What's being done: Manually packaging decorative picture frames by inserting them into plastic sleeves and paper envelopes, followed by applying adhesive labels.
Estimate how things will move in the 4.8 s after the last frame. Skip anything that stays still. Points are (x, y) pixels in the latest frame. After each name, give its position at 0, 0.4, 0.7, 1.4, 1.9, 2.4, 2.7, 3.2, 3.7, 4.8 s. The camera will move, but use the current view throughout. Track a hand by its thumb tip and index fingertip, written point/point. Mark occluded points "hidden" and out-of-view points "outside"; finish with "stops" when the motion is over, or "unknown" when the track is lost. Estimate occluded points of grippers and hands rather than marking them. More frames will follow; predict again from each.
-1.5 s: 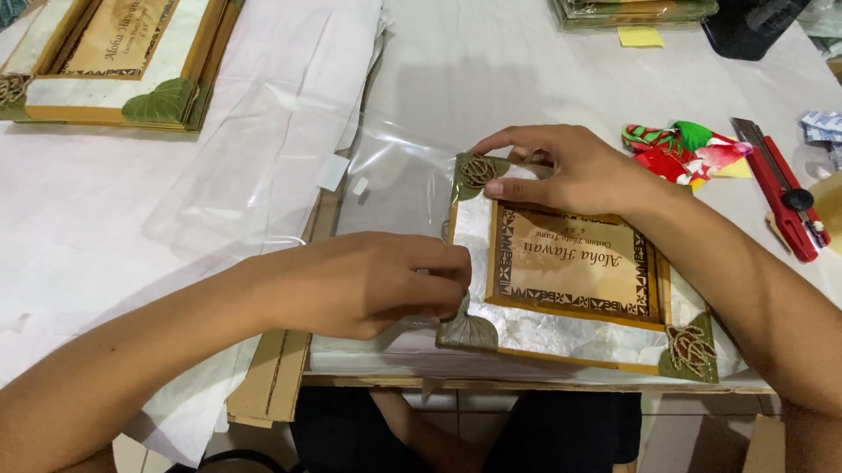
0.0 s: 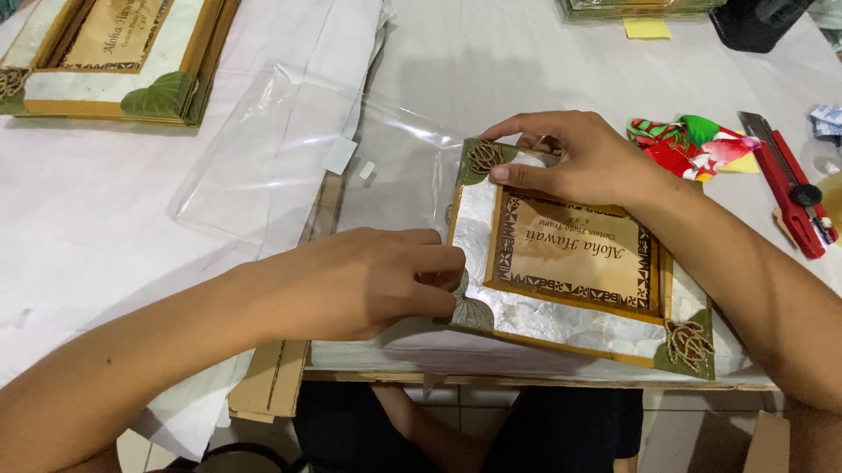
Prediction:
Aloha Hawaii picture frame with green corners: (578, 258) (583, 227) (583, 183) (568, 196) (568, 112) (551, 66) (559, 65) (547, 88) (569, 92) (586, 97)
clear plastic sleeve: (322, 171) (354, 116) (415, 12) (411, 3) outside outside outside outside outside outside
left hand: (410, 291)/(423, 310) (426, 268)/(419, 259) (410, 186)/(431, 143) (435, 165)/(345, 58) outside outside outside outside outside outside
right hand: (492, 173)/(482, 144) (525, 124)/(520, 91) (592, 36)/outside (574, 42)/outside outside outside outside outside outside outside

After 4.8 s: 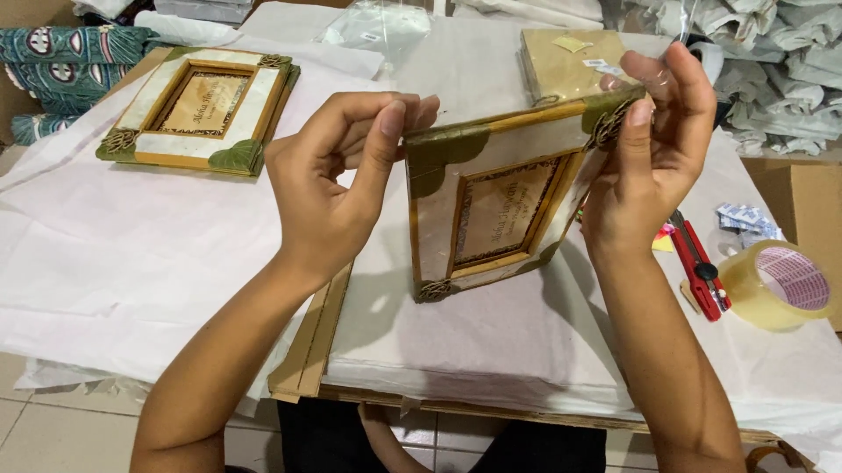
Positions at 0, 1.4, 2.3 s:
clear plastic sleeve: (524, 63) (537, 80) (531, 79)
left hand: (398, 114)/(412, 111) (435, 153)/(432, 122) (457, 122)/(418, 86)
right hand: (641, 108)/(679, 55) (670, 93)/(681, 82) (672, 63)/(670, 67)

